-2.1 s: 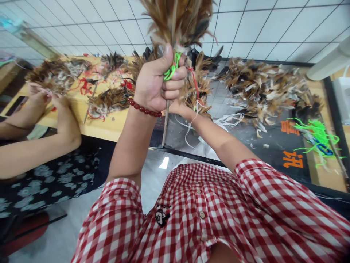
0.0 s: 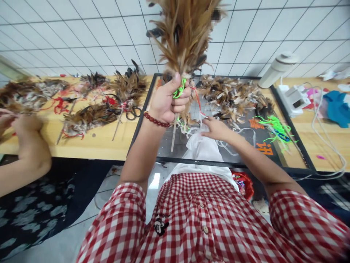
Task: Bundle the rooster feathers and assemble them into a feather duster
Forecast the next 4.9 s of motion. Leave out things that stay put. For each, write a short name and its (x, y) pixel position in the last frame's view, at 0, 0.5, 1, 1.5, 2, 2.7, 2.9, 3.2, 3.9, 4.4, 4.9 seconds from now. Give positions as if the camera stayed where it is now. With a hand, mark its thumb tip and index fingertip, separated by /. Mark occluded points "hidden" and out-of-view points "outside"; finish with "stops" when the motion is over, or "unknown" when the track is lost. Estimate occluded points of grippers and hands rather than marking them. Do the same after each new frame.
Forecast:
brown rooster feather duster on a stick: (183, 37) (180, 53) (182, 48) (154, 47) (199, 33) (184, 61) (190, 60) (200, 59) (188, 46) (176, 58) (213, 44)
small brown feather bundle with green tie: (187, 115) (188, 124) (201, 103) (213, 104) (218, 108) (203, 102) (205, 101) hidden hidden (210, 101) (215, 98)
long red and white binding string: (199, 104) (196, 119) (194, 116) (183, 128) (209, 109) (204, 107) (203, 106) (201, 105) (202, 103) (200, 103) (204, 104)
left hand: (182, 72)/(186, 85) (176, 84)/(181, 102) (176, 92)/(182, 102) (159, 99)/(165, 110) (192, 89)/(198, 97) (187, 98)/(192, 105) (186, 97)/(194, 105) (193, 103)/(198, 105) (190, 97)/(194, 102) (187, 94)/(191, 100) (192, 98)/(196, 107)
right hand: (202, 133)/(201, 122) (193, 128)/(188, 127) (204, 106)/(200, 101) (209, 94)/(207, 98) (204, 94)/(198, 104) (198, 96)/(201, 101) (193, 104)/(197, 108) unknown

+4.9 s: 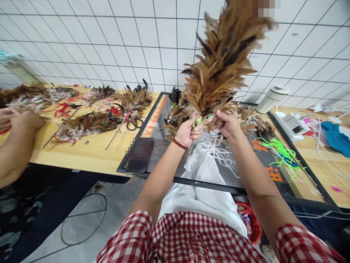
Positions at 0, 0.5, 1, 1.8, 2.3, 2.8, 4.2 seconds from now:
brown rooster feather duster on a stick: (218, 69) (188, 83) (182, 72) (161, 90) (207, 57) (207, 66) (211, 60)
small brown feather bundle with green tie: (221, 112) (215, 111) (201, 111) hidden hidden hidden hidden
long red and white binding string: (208, 121) (203, 119) (199, 120) (198, 127) (222, 104) (227, 110) (201, 114)
left hand: (196, 114)/(199, 122) (191, 112)/(195, 118) (191, 110)/(191, 114) (188, 105)/(189, 107) (202, 92)/(199, 97) (192, 103)/(198, 106) (192, 110)/(187, 111)
right hand: (216, 112)/(226, 117) (211, 112)/(222, 117) (203, 123)/(204, 118) (205, 137)/(203, 139) (240, 108)/(237, 112) (249, 110)/(247, 112) (202, 113)/(202, 122)

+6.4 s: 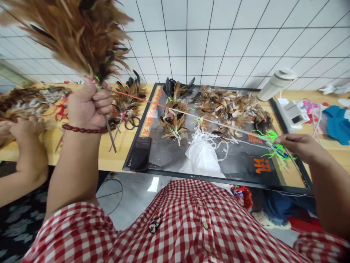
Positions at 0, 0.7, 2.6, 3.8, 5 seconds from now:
brown rooster feather duster on a stick: (82, 38) (140, 44) (207, 52) (202, 83) (160, 26)
long red and white binding string: (191, 115) (171, 122) (193, 106) (216, 112) (193, 102)
left hand: (83, 76)/(104, 86) (151, 88)/(158, 98) (182, 101)/(184, 104) (147, 108)/(145, 113) (164, 71)/(163, 92)
right hand: (271, 144)/(274, 146) (206, 130)/(202, 131) (197, 106)/(197, 111) (236, 115)/(241, 115) unknown

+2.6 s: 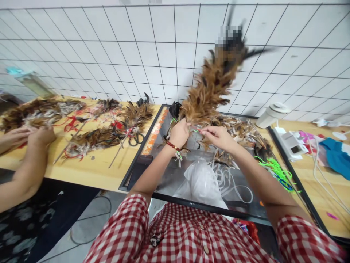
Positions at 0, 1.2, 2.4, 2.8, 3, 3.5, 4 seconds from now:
brown rooster feather duster on a stick: (211, 88) (206, 112) (175, 71) (182, 71) (184, 69) (210, 84) (219, 113)
long red and white binding string: (197, 130) (218, 137) (197, 128) (196, 125) (195, 124) (189, 121) (185, 114)
left hand: (187, 125)/(188, 127) (155, 131)/(152, 134) (174, 101)/(171, 117) (179, 104)/(175, 118) (181, 104)/(177, 118) (181, 119)/(182, 118) (181, 127)/(183, 119)
right hand: (200, 131)/(200, 135) (237, 141)/(242, 140) unknown

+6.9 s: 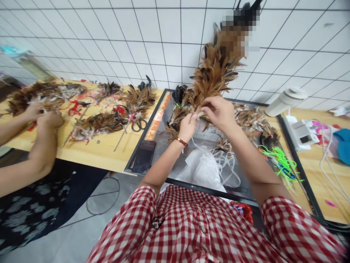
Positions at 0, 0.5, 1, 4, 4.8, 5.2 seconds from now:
brown rooster feather duster on a stick: hidden (207, 64) (198, 62) (183, 52) (172, 72) (151, 75)
long red and white binding string: (199, 117) (199, 117) (193, 118) (190, 137) (184, 147) (172, 157)
right hand: (204, 106)/(203, 104) (204, 120)/(207, 124) (196, 124)/(196, 127) (244, 166)/(251, 162) (193, 150)/(194, 157) (180, 135)/(184, 136)

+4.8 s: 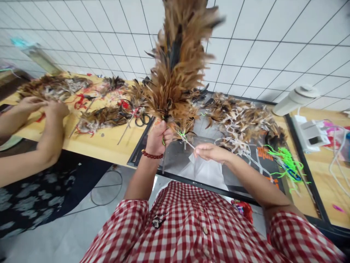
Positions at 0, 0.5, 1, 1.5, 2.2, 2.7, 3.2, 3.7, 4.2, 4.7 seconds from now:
brown rooster feather duster on a stick: (178, 64) (155, 67) (189, 71) (204, 77) (205, 78) (196, 78) (189, 78) (191, 78) (189, 78) (195, 80)
small brown feather bundle with green tie: (183, 126) (183, 124) (218, 118) (206, 116) (203, 115) hidden hidden hidden hidden hidden
long red and white binding string: (187, 142) (174, 152) (198, 140) hidden hidden (195, 120) (187, 122) (194, 126) (195, 124) (198, 122)
left hand: (166, 119)/(168, 125) (157, 119)/(161, 127) (187, 112)/(188, 121) (188, 112)/(193, 126) (200, 121)/(195, 127) unknown
right hand: (196, 146)/(196, 153) (183, 132)/(187, 132) (209, 126)/(212, 128) (194, 122)/(196, 123) (195, 123)/(198, 120) (196, 118)/(197, 120) (187, 120)/(186, 121) (197, 124)/(195, 126) (199, 123)/(200, 127) (199, 122)/(199, 124)

